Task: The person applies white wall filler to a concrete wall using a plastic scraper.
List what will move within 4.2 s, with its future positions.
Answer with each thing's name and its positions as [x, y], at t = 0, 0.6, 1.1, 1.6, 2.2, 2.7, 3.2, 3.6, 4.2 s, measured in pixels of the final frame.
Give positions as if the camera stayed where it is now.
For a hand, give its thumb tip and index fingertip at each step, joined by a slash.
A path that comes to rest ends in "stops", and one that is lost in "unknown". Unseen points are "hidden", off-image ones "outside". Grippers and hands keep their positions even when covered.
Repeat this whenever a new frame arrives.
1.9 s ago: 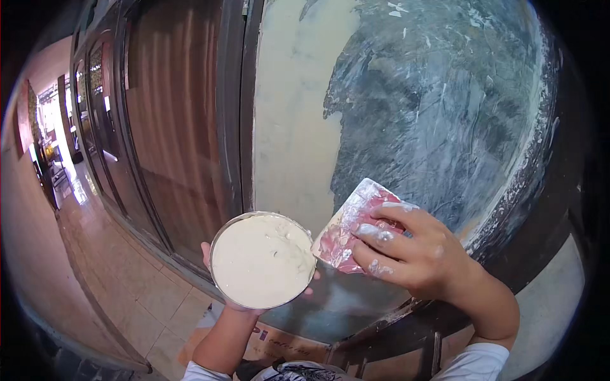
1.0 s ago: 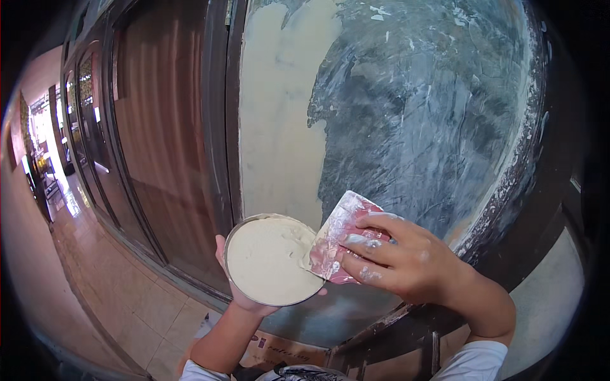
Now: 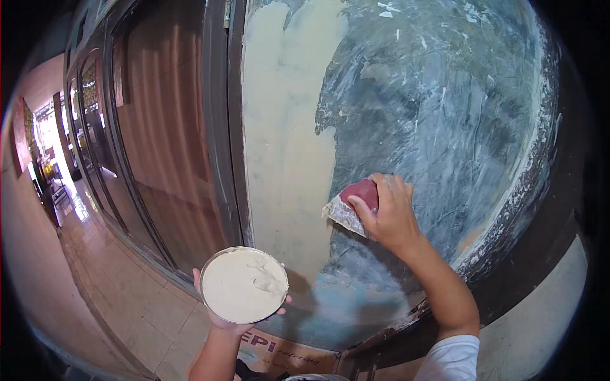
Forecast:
round tub of white wall filler: [244, 285] [243, 282] [237, 286] [229, 293] [229, 294] [229, 293] [227, 296] stops
red plastic scraper: [352, 206] [346, 204] [364, 168] [375, 167] [330, 243] [342, 204] [355, 184] [342, 212] [363, 184]
left hand: [190, 268]/[256, 252] [192, 264]/[255, 250] [186, 269]/[248, 253] [178, 280]/[237, 259] [181, 283]/[235, 260] [181, 282]/[234, 259] [179, 287]/[231, 262] stops
right hand: [355, 199]/[369, 177] [346, 202]/[361, 187] [357, 169]/[374, 158] [378, 153]/[396, 147] [330, 238]/[337, 227] [340, 201]/[353, 188] [345, 191]/[360, 183] [340, 209]/[351, 202] [364, 173]/[380, 162]

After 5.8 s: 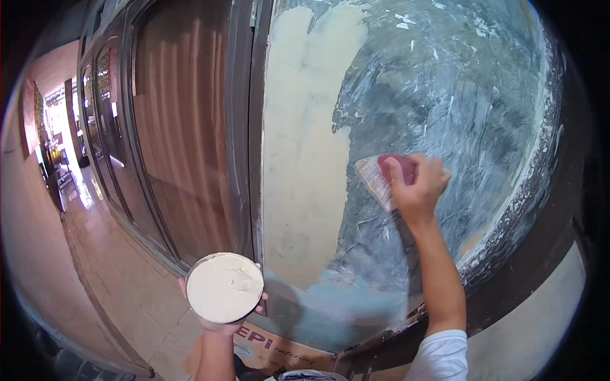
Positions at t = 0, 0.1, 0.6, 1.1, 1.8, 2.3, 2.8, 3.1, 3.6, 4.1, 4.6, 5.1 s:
round tub of white wall filler: [224, 288] [225, 290] [236, 285] [250, 270] [286, 251] [287, 242] [287, 242] [266, 248] [229, 256] [212, 263] stops
red plastic scraper: [383, 177] [349, 219] [333, 240] [385, 169] [373, 226] [367, 216] [368, 207] [378, 179] [368, 183] [366, 186] [361, 196] [389, 162]
left hand: [182, 277]/[233, 258] [180, 278]/[234, 259] [185, 274]/[243, 255] [196, 252]/[262, 234] [231, 220]/[307, 212] [230, 205]/[310, 204] [229, 203]/[312, 204] [208, 210]/[295, 206] [180, 227]/[247, 214] [164, 239]/[221, 221] [169, 240]/[228, 222] [171, 241]/[227, 224]
right hand: [354, 206]/[365, 204] [354, 207]/[365, 207] [332, 224]/[345, 217] [401, 168]/[409, 149] [382, 259]/[368, 248] [376, 247]/[361, 236] [381, 233]/[367, 218] [401, 191]/[397, 177] [366, 182]/[383, 164] [366, 177]/[386, 165] [360, 191]/[378, 175] [379, 163]/[402, 155]

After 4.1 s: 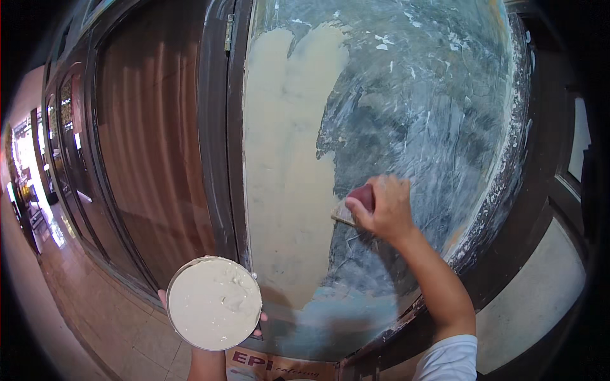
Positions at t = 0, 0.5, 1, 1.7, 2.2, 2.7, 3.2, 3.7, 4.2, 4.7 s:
round tub of white wall filler: [214, 304] [220, 302] [218, 302] [209, 306] [204, 307] [204, 305] [206, 308] [214, 313] [237, 312] [280, 321]
red plastic scraper: [354, 205] [349, 214] [373, 179] [364, 177] [355, 205] [347, 234] [380, 177] [367, 183] [350, 215] [344, 305]
left hand: [159, 286]/[216, 260] [165, 286]/[223, 260] [167, 286]/[223, 262] [159, 291]/[216, 265] [151, 295]/[210, 268] [154, 296]/[209, 267] [153, 298]/[211, 271] [164, 300]/[216, 274] [190, 298]/[246, 280] [240, 299]/[292, 295]
right hand: [352, 196]/[370, 182] [347, 210]/[363, 192] [363, 181]/[384, 170] [353, 187]/[373, 176] [352, 201]/[371, 189] [345, 226]/[363, 211] [364, 182]/[385, 175] [364, 178]/[388, 169] [351, 193]/[372, 188] [333, 293]/[341, 293]

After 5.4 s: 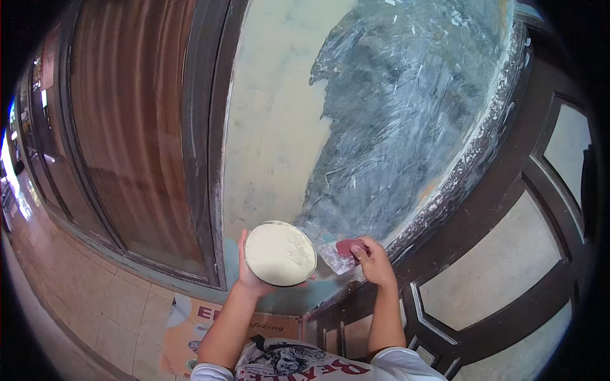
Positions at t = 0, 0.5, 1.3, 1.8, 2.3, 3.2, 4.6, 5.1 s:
round tub of white wall filler: [280, 254] [277, 257] [275, 244] [271, 244] [271, 249] [218, 257] [214, 245] [218, 244]
red plastic scraper: [342, 254] [346, 261] [338, 241] [328, 240] [320, 242] [356, 189] [343, 60] [346, 57]
left hand: [240, 228]/[294, 228] [231, 233]/[284, 227] [233, 214]/[289, 216] [232, 214]/[285, 216] [230, 218]/[284, 221] [172, 244]/[226, 229] [167, 232]/[221, 214] [171, 231]/[225, 215]
right hand: [353, 248]/[349, 244] [366, 278]/[353, 270] [351, 270]/[337, 257] [345, 270]/[329, 254] [335, 266]/[322, 255] [360, 183]/[370, 175] [332, 61]/[358, 45] [335, 61]/[361, 44]

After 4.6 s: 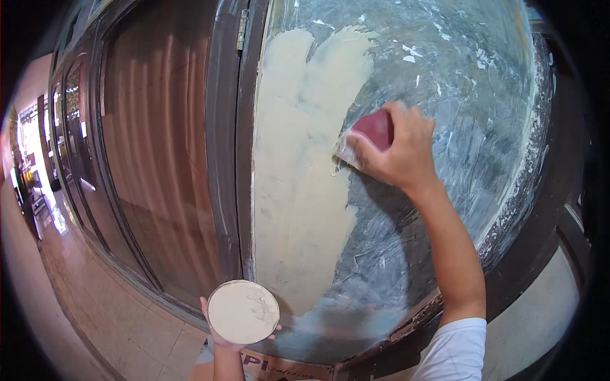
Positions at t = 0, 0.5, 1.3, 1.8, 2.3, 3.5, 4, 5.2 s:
round tub of white wall filler: [243, 312] [247, 313] [242, 314] [241, 312] [240, 314] [234, 316] [237, 316] [228, 319]
red plastic scraper: [365, 137] [368, 133] [360, 154] [384, 117] [347, 180] [350, 172] [362, 142] [359, 139]
left hand: [199, 297]/[251, 286] [203, 297]/[255, 287] [197, 299]/[249, 286] [196, 298]/[249, 287] [194, 300]/[245, 287] [189, 303]/[240, 289] [190, 303]/[243, 290] [180, 307]/[234, 292]
right hand: [353, 140]/[380, 115] [357, 138]/[383, 114] [355, 143]/[383, 121] [367, 116]/[397, 98] [345, 166]/[367, 139] [346, 160]/[370, 133] [353, 142]/[379, 122] [355, 125]/[383, 105]

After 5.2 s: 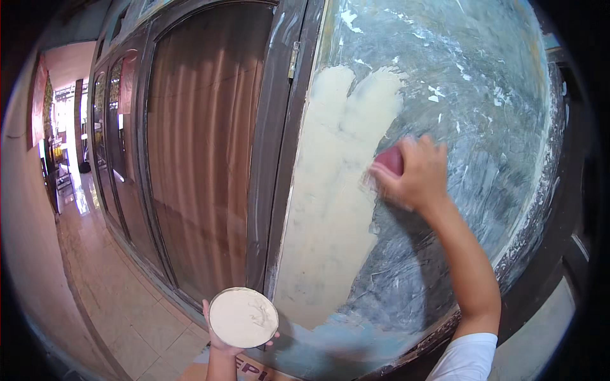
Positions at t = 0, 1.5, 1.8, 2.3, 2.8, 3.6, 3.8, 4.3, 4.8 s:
round tub of white wall filler: [243, 318] [233, 317] [236, 316] [231, 314] [259, 302] [302, 284] [301, 283] [299, 278] [289, 267]
red plastic scraper: [385, 168] [390, 156] [417, 138] [390, 181] [429, 140] [395, 252] [381, 282] [375, 273] [415, 156]
left hand: [199, 300]/[254, 294] [190, 300]/[243, 293] [194, 298]/[246, 291] [188, 297]/[240, 288] [210, 274]/[276, 268] [248, 247]/[322, 243] [247, 247]/[319, 244] [247, 241]/[318, 241] [238, 234]/[309, 231]
right hand: [382, 155]/[408, 138] [378, 148]/[406, 134] [409, 128]/[438, 122] [390, 163]/[417, 149] [444, 139]/[452, 126] unknown

